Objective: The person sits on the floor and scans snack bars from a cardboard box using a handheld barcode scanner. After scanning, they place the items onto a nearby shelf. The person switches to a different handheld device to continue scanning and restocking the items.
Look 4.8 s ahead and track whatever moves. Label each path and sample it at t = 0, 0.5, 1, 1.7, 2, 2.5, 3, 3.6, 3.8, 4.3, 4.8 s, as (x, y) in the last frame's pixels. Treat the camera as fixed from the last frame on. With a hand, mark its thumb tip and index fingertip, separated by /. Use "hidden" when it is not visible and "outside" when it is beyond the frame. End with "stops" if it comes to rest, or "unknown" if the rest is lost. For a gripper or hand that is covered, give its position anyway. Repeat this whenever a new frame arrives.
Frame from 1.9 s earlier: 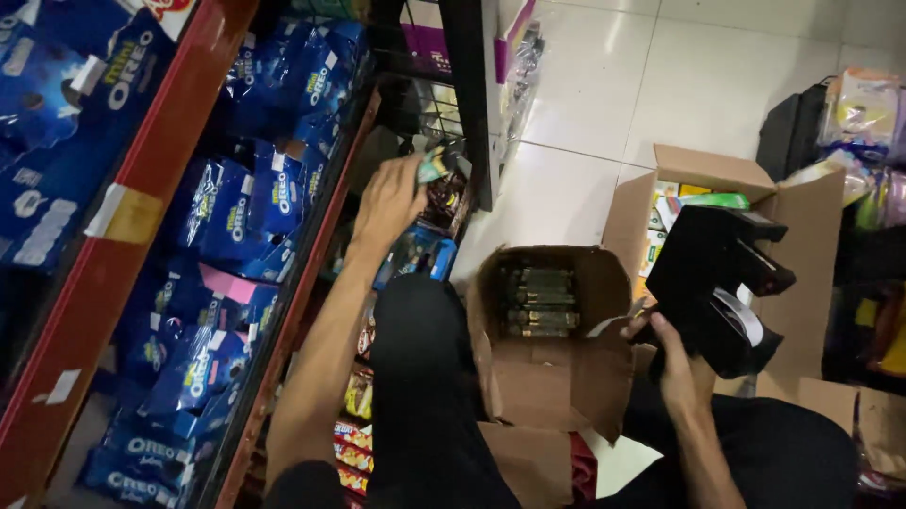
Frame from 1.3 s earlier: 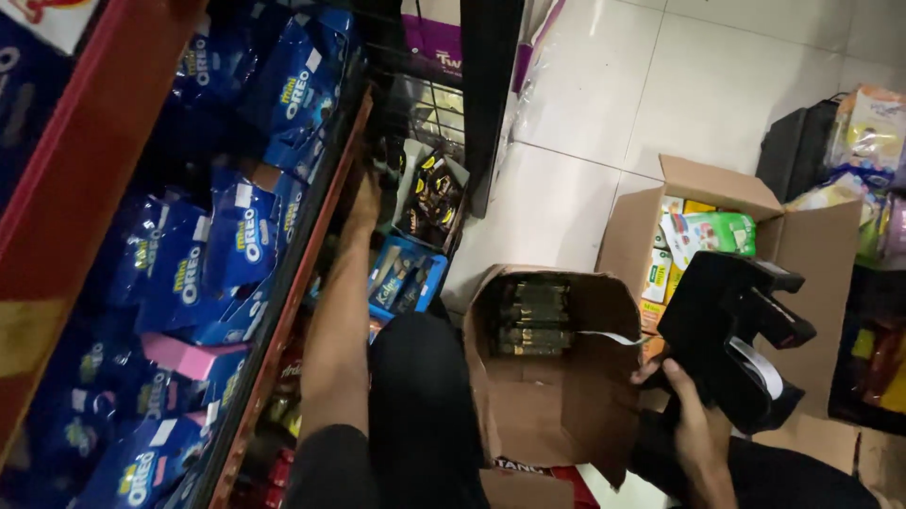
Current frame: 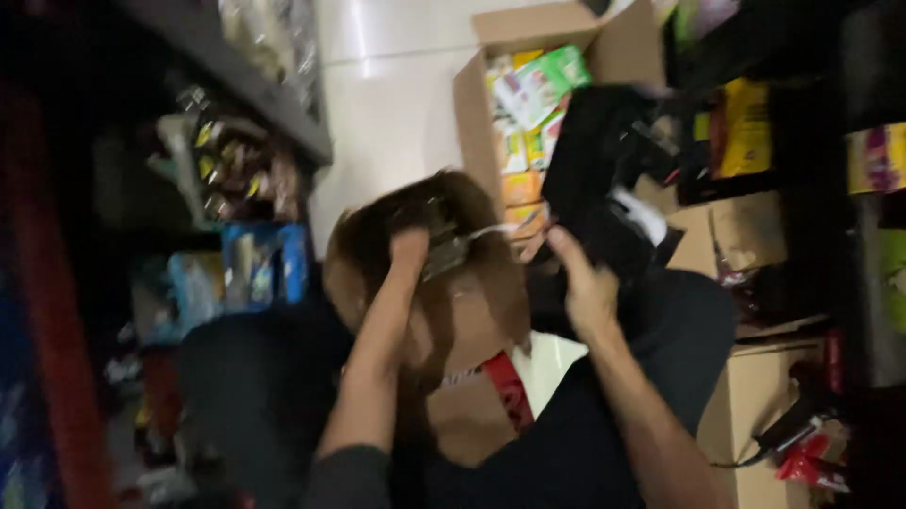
black handheld price label gun: (602, 177) (593, 178) (581, 163) (558, 176) (556, 181) (535, 190) (567, 161) (553, 161) (544, 165) (540, 160) (541, 168)
teal and black snack bar: hidden hidden (449, 209) (490, 132) (492, 137) (479, 114) (234, 90) (127, 177) (157, 171) hidden hidden
left hand: (423, 239)/(423, 241) (411, 250)/(409, 251) (444, 240)/(425, 232) (479, 136)/(481, 105) (487, 152)/(489, 112) (474, 143)/(476, 94) (262, 131)/(203, 58) (152, 194)/(139, 190) (174, 185)/(171, 190) (182, 170)/(185, 160) (189, 172)/(179, 161)
right hand: (552, 219)/(562, 233) (554, 225)/(528, 223) (519, 219)/(529, 216) (516, 221)/(503, 237) (506, 224)/(510, 246) (480, 238)/(498, 236) (526, 221)/(505, 225) (522, 222)/(520, 217) (514, 220)/(498, 225) (509, 214)/(491, 218) (511, 221)/(498, 221)

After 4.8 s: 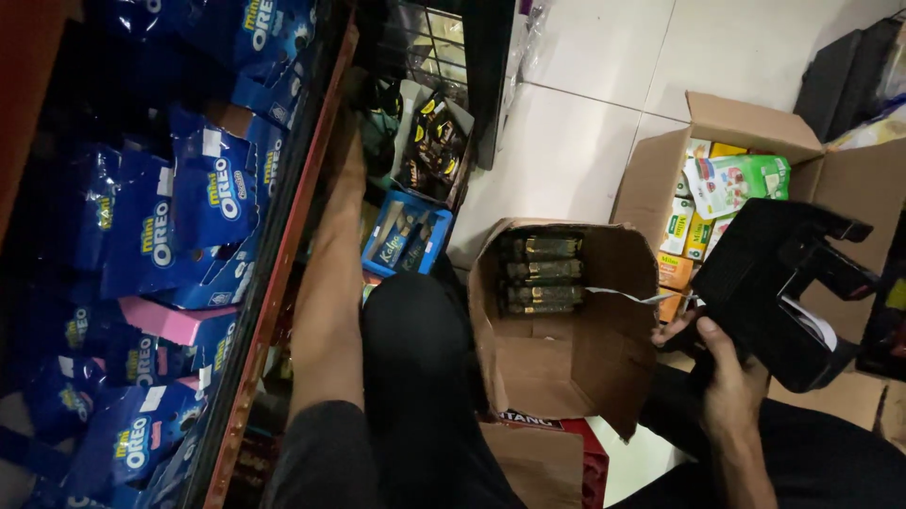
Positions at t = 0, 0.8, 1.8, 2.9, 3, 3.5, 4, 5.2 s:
black handheld price label gun: (772, 287) (781, 297) (783, 307) (804, 283) (806, 284) (811, 289) (819, 285) (726, 292)
teal and black snack bar: hidden hidden hidden hidden hidden hidden (557, 274) (708, 233)
left hand: (398, 139)/(390, 126) (396, 159)/(377, 141) (374, 107)/(374, 94) (524, 301)/(515, 291) (531, 293)/(528, 287) (525, 305)/(524, 305) (524, 283)/(519, 272) (696, 263)/(708, 212)
right hand: (711, 321)/(689, 313) (716, 331)/(693, 327) (720, 344)/(728, 333) (724, 299)/(722, 309) (724, 297)/(721, 306) (736, 315)/(715, 312) (733, 300)/(716, 310) (674, 318)/(678, 320)

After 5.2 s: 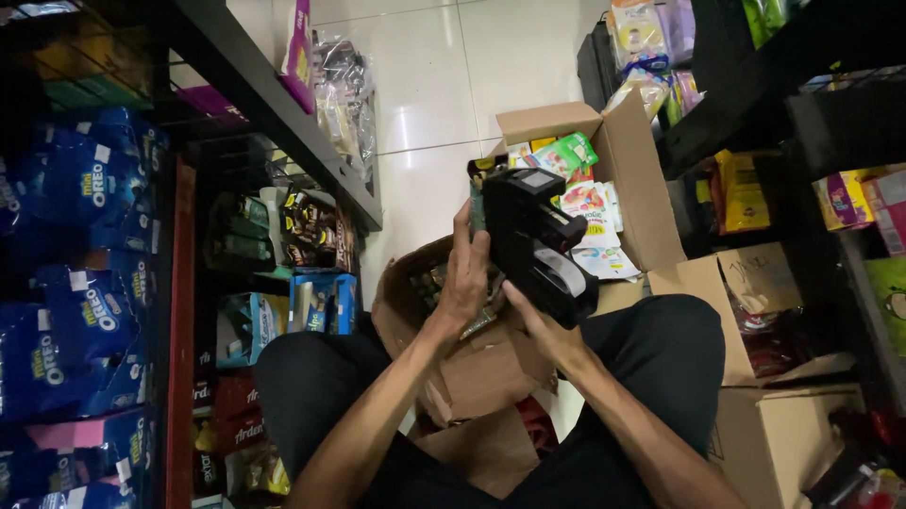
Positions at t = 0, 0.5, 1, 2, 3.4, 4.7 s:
black handheld price label gun: (532, 243) (562, 227) (547, 238) (555, 232) (590, 216) (542, 251)
teal and black snack bar: (478, 209) (373, 162) (219, 240) hidden hidden hidden
left hand: (477, 234)/(476, 194) (384, 191)/(357, 148) (228, 254)/(210, 230) (269, 252)/(253, 253) (460, 310)/(461, 312) (474, 205)/(471, 194)
right hand: (495, 279)/(524, 279) (528, 278)/(515, 290) (524, 287)/(509, 292) (532, 278)/(522, 289) (546, 262)/(541, 270) (508, 274)/(521, 283)

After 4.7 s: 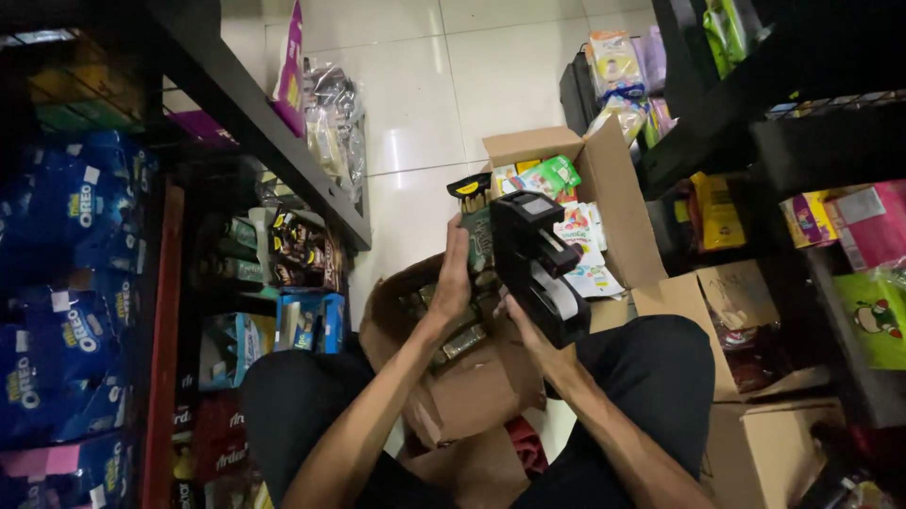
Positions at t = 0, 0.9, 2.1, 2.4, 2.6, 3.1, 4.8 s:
black handheld price label gun: (535, 266) (545, 242) (528, 244) (529, 237) (526, 237) (549, 221) (556, 219)
teal and black snack bar: (476, 229) (393, 180) (224, 237) hidden hidden hidden hidden
left hand: (465, 220)/(461, 207) (402, 202)/(386, 172) (246, 263)/(219, 251) (218, 260)/(198, 243) (219, 275)/(207, 251) (365, 232)/(348, 214) (468, 267)/(446, 242)
right hand: (501, 290)/(514, 298) (495, 287)/(504, 306) (505, 285)/(497, 292) (511, 280)/(505, 285) (506, 279)/(495, 287) (521, 271)/(509, 276) (504, 258)/(527, 268)

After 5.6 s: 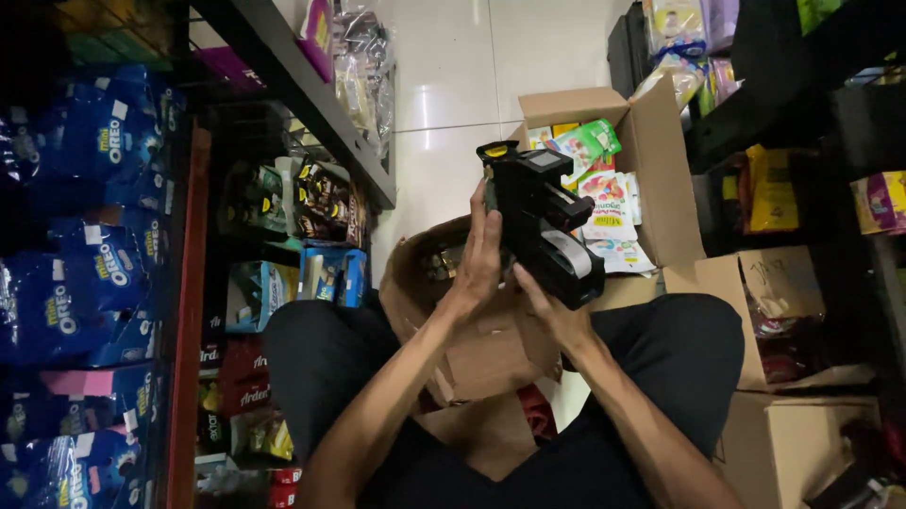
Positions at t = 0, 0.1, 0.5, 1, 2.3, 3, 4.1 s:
black handheld price label gun: (541, 226) (537, 236) (564, 219) (546, 225) (551, 207) (561, 209) (563, 189)
teal and black snack bar: (491, 194) (484, 184) (399, 152) (238, 230) hidden hidden hidden
left hand: (493, 207)/(488, 170) (488, 203)/(481, 165) (405, 182)/(382, 153) (250, 240)/(233, 218) (200, 215)/(202, 198) (240, 212)/(225, 202) (250, 181)/(213, 173)
right hand: (509, 269)/(528, 263) (508, 271)/(522, 261) (510, 263)/(509, 284) (524, 274)/(514, 276) (529, 256)/(517, 265) (538, 255)/(526, 267) (522, 228)/(520, 249)

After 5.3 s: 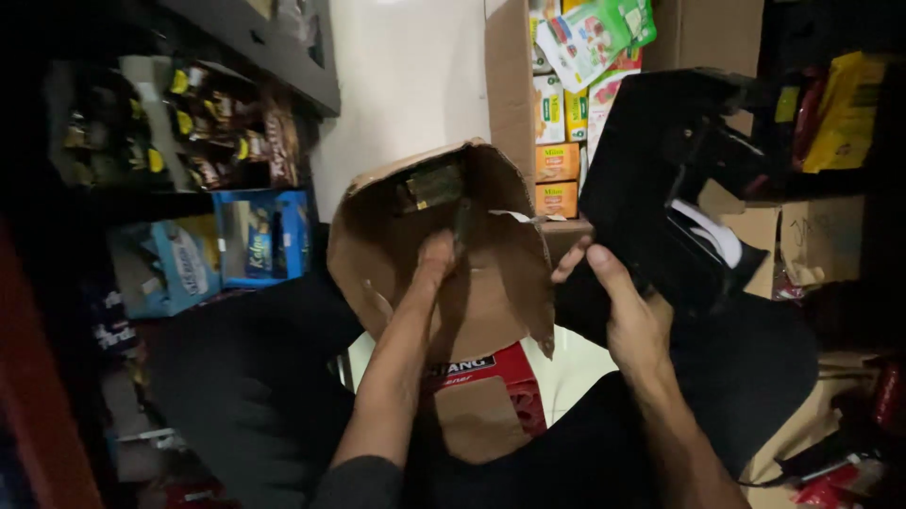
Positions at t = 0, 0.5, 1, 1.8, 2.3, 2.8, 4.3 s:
black handheld price label gun: (668, 184) (635, 178) (602, 198) (651, 205) (627, 197) (629, 175) (634, 166)
teal and black snack bar: (460, 229) (470, 182) (517, 139) (331, 22) (109, 168) (119, 132) hidden
left hand: (447, 250)/(441, 247) (475, 182)/(473, 172) (508, 173)/(518, 114) (324, 105)/(296, 36) (135, 202)/(97, 180) (135, 146)/(87, 145) (122, 164)/(93, 155)
right hand: (592, 238)/(575, 249) (570, 238)/(554, 256) (546, 266)/(564, 244) (580, 279)/(555, 273) (573, 263)/(549, 254) (574, 239)/(562, 235) (561, 216)/(582, 218)

